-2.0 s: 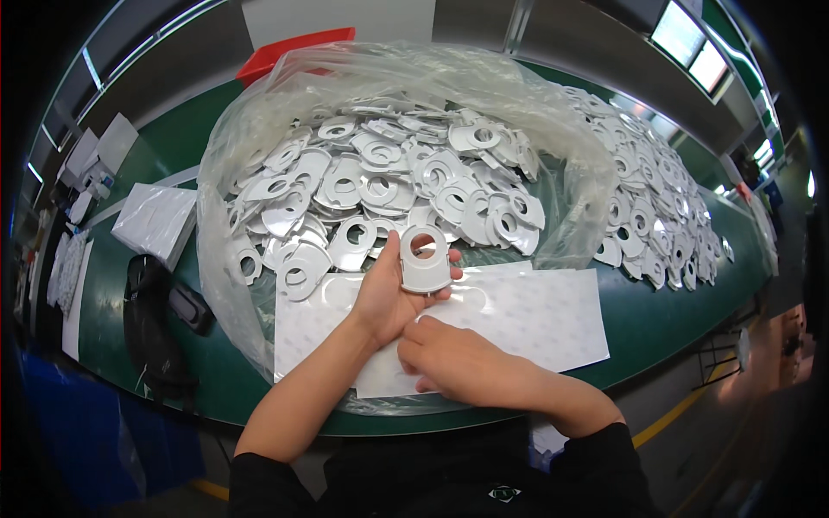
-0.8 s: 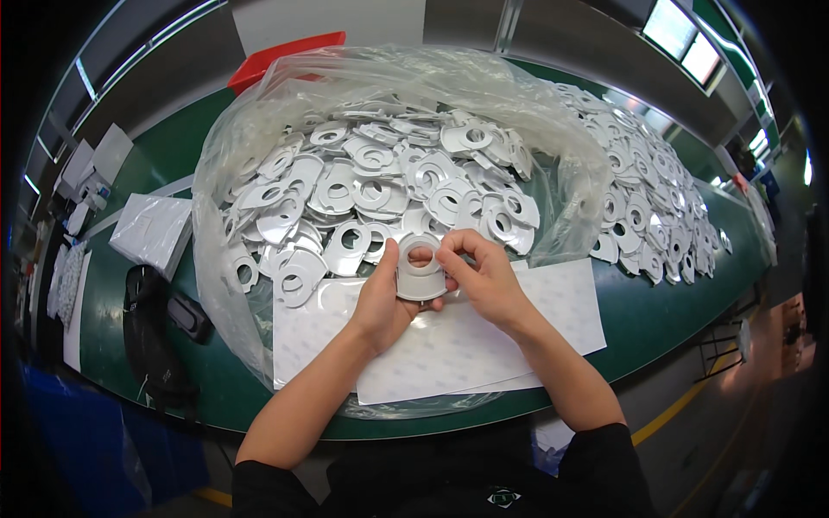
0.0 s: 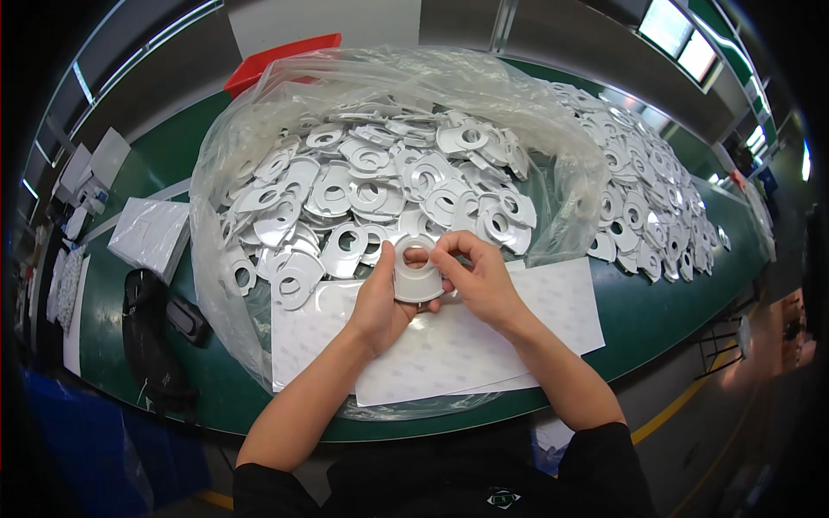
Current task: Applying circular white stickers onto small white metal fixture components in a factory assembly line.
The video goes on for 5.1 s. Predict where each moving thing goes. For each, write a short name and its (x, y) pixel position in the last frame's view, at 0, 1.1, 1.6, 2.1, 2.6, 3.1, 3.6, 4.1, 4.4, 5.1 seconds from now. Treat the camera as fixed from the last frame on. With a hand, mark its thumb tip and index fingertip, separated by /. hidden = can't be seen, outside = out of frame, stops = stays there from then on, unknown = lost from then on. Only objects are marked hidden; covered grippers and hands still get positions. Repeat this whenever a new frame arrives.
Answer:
white metal plate with round hole: (417, 269) (420, 275) (429, 288) (423, 286) (425, 294) hidden hidden hidden hidden hidden
white metal plate with round hole: (345, 251) (345, 251) (345, 251) (345, 251) (345, 251) (346, 242) (360, 236) (401, 260) (405, 261) (415, 272)
ring-shaped sticker: (416, 256) (419, 261) (427, 273) (425, 272) (431, 282) hidden hidden hidden hidden hidden
ring-shaped sticker: hidden hidden hidden hidden hidden hidden hidden hidden (425, 339) (414, 258)
left hand: (383, 241)/(431, 255) (422, 268)/(436, 260) (415, 258)/(453, 271) (373, 235)/(435, 275) (382, 234)/(441, 286) (359, 251)/(340, 222) (362, 246)/(356, 217) (361, 236)/(414, 229) (367, 234)/(420, 233) (376, 235)/(435, 253)
right hand: (434, 257)/(435, 257) (442, 258)/(436, 254) (435, 257)/(454, 272) (436, 281)/(466, 277) (443, 263)/(452, 274) (632, 176)/(618, 165) (417, 366)/(408, 336) (433, 362)/(431, 336) (449, 324)/(453, 307) (433, 255)/(441, 243)

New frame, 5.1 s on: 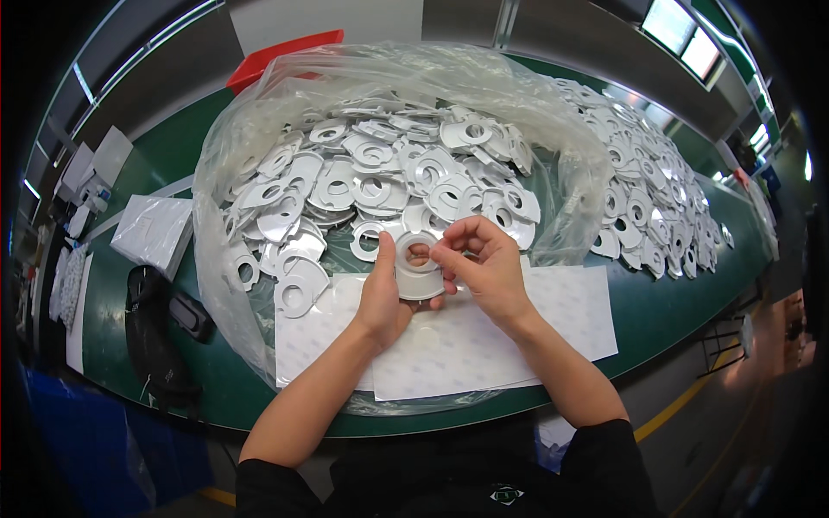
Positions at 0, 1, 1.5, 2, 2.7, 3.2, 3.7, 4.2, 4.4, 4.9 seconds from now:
white metal plate with round hole: (418, 267) (419, 269) (416, 267) (412, 263) (431, 276) (435, 283) (429, 283) (623, 103) hidden hidden
ring-shaped sticker: (418, 253) (417, 255) (412, 253) (410, 250) (432, 264) (439, 269) (434, 269) hidden hidden hidden
left hand: (380, 230)/(439, 248) (401, 237)/(437, 256) (420, 255)/(430, 252) (422, 252)/(422, 238) (440, 271)/(439, 237) (392, 235)/(435, 236) (390, 227)/(442, 244) (376, 232)/(358, 214) (381, 248)/(357, 220) (383, 229)/(370, 234)
right hand: (437, 250)/(445, 238) (434, 255)/(444, 245) (440, 254)/(442, 244) (438, 262)/(441, 238) (449, 252)/(449, 257) (433, 272)/(469, 268) (454, 260)/(465, 263) (619, 172)/(609, 161) (543, 191)/(540, 179) (433, 325)/(438, 302)

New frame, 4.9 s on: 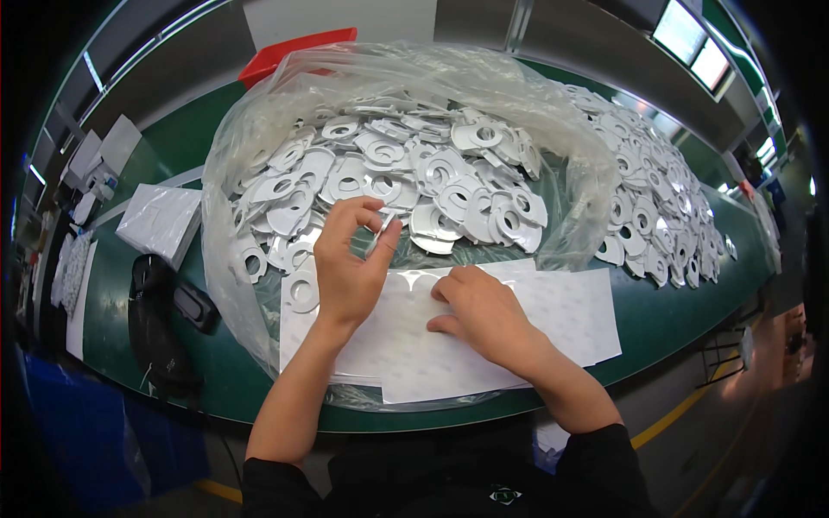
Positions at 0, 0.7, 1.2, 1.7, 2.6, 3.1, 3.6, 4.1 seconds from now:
white metal plate with round hole: (381, 236) (398, 255) (429, 268) (429, 268) (430, 268) (429, 268) (426, 267) (436, 269)
left hand: (393, 227)/(380, 231) (354, 229)/(404, 233) (391, 233)/(447, 252) (390, 234)/(445, 255) (390, 233)/(444, 255) (429, 260)/(443, 257) (424, 258)/(430, 243) (436, 268)/(439, 240)
right hand: (438, 324)/(444, 301) (444, 324)/(439, 314) (459, 250)/(466, 231) (446, 255)/(452, 239) (444, 258)/(453, 242) (444, 256)/(452, 243) (462, 267)/(456, 242) (456, 252)/(446, 247)

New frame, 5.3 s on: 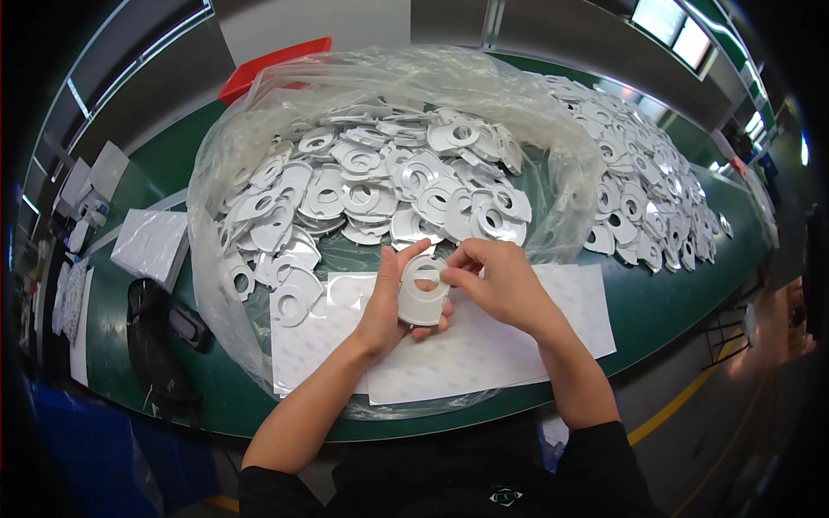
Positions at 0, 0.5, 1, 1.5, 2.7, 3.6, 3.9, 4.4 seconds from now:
white metal plate with round hole: (422, 290) (441, 256) hidden hidden hidden hidden hidden hidden
white metal plate with round hole: (295, 298) (295, 298) (298, 292) (321, 259) (420, 266) (417, 275) stops
glossy white sticker sheet: (488, 333) (488, 333) (488, 333) (501, 319) stops
left hand: (378, 243)/(430, 247) (406, 264)/(417, 239) (301, 317)/(284, 280) (311, 263)/(310, 232) (409, 254)/(432, 245) (384, 246)/(436, 256) unknown
right hand: (444, 275)/(457, 273) (476, 221)/(476, 236) (518, 199)/(520, 189) (474, 302)/(464, 277) (422, 391)/(408, 381) (435, 255)/(439, 239) stops

